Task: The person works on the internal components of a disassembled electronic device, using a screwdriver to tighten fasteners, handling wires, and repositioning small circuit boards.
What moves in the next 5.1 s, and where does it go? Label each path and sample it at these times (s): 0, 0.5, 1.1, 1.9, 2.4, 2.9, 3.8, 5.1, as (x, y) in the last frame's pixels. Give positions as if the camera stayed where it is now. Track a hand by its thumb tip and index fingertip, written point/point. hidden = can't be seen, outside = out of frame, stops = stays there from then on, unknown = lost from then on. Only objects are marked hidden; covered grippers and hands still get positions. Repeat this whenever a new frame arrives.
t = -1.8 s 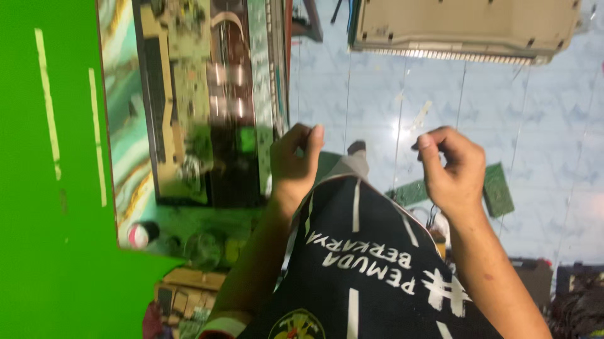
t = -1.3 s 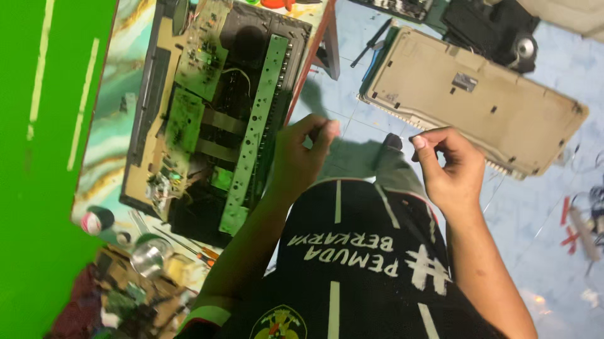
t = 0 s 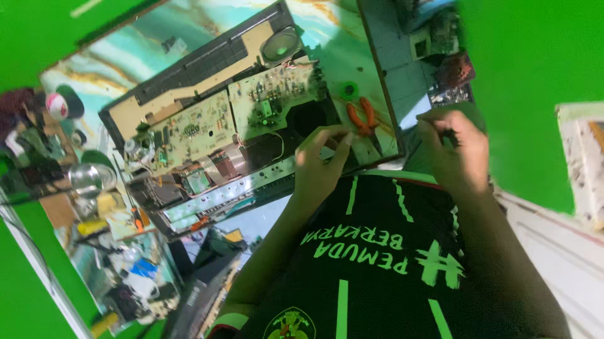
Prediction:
left hand: (349, 141)/(345, 132) (313, 89)/(309, 85) (366, 141)/(361, 141) (398, 58)/(395, 59) (398, 54)/(397, 55) (416, 4)/(409, 8) (319, 25)/(315, 29) (240, 4)/(230, 2)
right hand: (422, 127)/(428, 120) (366, 22)/(363, 17) outside outside outside outside outside (207, 21)/(201, 19)

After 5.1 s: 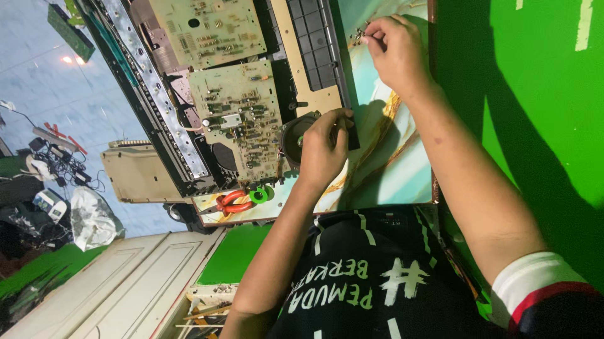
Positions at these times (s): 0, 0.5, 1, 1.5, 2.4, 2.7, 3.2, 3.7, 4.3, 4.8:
small metal screw: hidden hidden hidden hidden hidden (373, 28) (360, 112) (260, 206) (197, 240) (196, 228)
left hand: (341, 128)/(348, 113) (340, 131)/(347, 115) (340, 135)/(348, 118) (339, 140)/(349, 125) (340, 148)/(349, 135) (332, 155)/(342, 143) (324, 179)/(330, 167) (249, 215)/(259, 205) (190, 241)/(208, 236) (182, 236)/(201, 230)
right hand: (366, 40)/(370, 32) (370, 42)/(369, 33) (368, 44)/(371, 32) (366, 35)/(370, 30) (370, 31)/(372, 27) (375, 31)/(379, 26) (366, 116)/(364, 109) (267, 204)/(263, 194) (201, 248)/(195, 241) (201, 232)/(202, 224)

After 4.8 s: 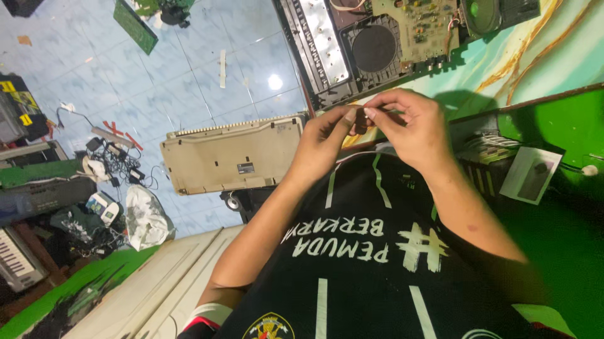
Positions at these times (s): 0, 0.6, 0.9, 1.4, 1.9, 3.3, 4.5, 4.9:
small metal screw: (362, 109) (353, 98) (353, 114) (356, 114) (347, 50) (319, 72) hidden hidden
left hand: (352, 115)/(365, 114) (331, 103)/(342, 101) (324, 126)/(331, 117) (325, 144)/(330, 126) (314, 53)/(317, 51) (281, 60)/(300, 49) (317, 53)/(331, 42) (317, 61)/(340, 33)
right hand: (370, 113)/(370, 103) (360, 102)/(359, 95) (359, 118)/(357, 110) (362, 118)/(359, 110) (349, 57)/(351, 51) (315, 78)/(320, 73) (339, 68)/(340, 61) (340, 56)/(340, 53)

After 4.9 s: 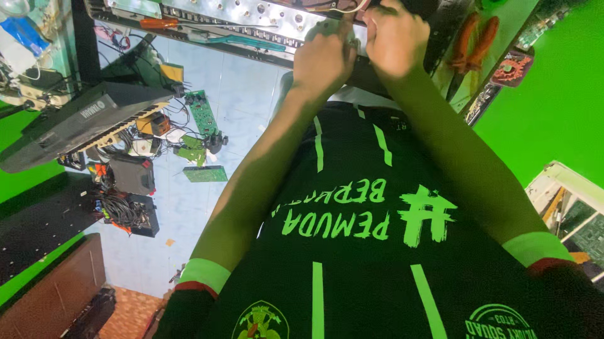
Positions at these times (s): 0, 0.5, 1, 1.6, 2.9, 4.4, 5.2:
orange-handled screwdriver: (170, 24) (170, 24) (170, 24) (170, 24) (170, 24) hidden (431, 106)
left hand: (354, 49)/(351, 2) (352, 51)/(349, 10) (354, 49)/(338, 41) (355, 50)/(339, 46) (197, 45)/(192, 39) (158, 39)/(143, 7) (336, 56)/(348, 37)
right hand: (372, 19)/(368, 17) (373, 23)/(368, 16) (368, 37)/(369, 17) (366, 37)/(364, 23) (241, 36)/(240, 28) (229, 52)/(224, 36) (356, 70)/(359, 54)

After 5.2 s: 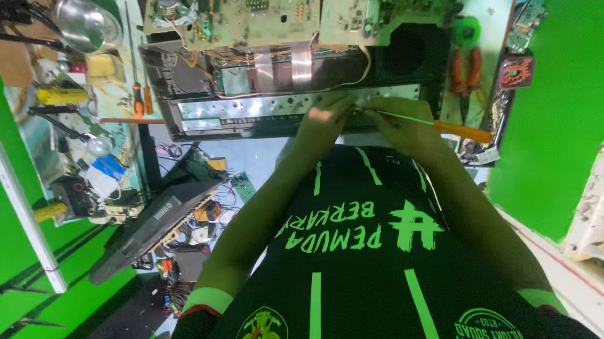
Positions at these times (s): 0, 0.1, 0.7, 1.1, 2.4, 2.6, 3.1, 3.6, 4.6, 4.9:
orange-handled screwdriver: (436, 124) (447, 130) (443, 124) (430, 130) (394, 88) (385, 84) (394, 78) (389, 80) (385, 96) (381, 93)
left hand: (350, 112)/(355, 97) (357, 114)/(362, 99) (365, 104)/(362, 83) (367, 103)/(364, 88) (362, 98)/(361, 85) (382, 99)/(381, 71) (379, 91)/(390, 73) (377, 93)/(384, 76) (372, 104)/(382, 96) (378, 111)/(384, 98)
right hand: (368, 117)/(367, 105) (375, 118)/(373, 106) (384, 99)/(387, 91) (380, 97)/(383, 92) (370, 87)/(376, 84) (366, 97)/(371, 89) (402, 88)/(395, 62) (384, 92)/(396, 79) (378, 115)/(376, 85) (372, 97)/(377, 81)

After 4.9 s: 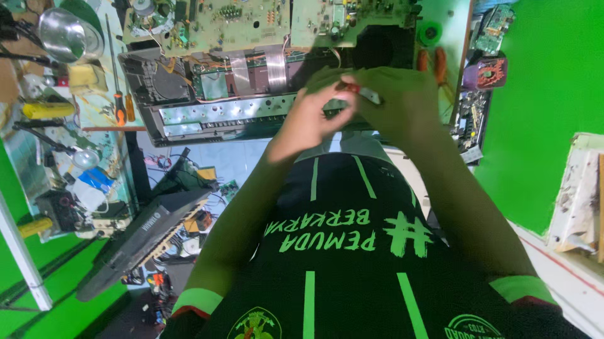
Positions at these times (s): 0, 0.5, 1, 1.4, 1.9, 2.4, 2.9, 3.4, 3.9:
orange-handled screwdriver: (352, 88) (353, 73) (355, 62) (354, 61) (350, 61) (341, 60) (300, 110) (323, 113) hidden
left hand: (350, 106)/(356, 92) (350, 83)/(348, 67) (356, 73)/(351, 54) (353, 70)/(348, 58) (360, 68)/(352, 51) (347, 63)/(345, 44) (289, 110)/(275, 102) (311, 114)/(307, 112) (389, 100)/(393, 89)
right hand: (340, 90)/(344, 75) (347, 84)/(340, 67) (356, 67)/(347, 56) (347, 68)/(348, 55) (363, 60)/(346, 55) (360, 76)/(354, 31) (362, 107)/(356, 105) (368, 119)/(366, 110) (427, 100)/(435, 94)

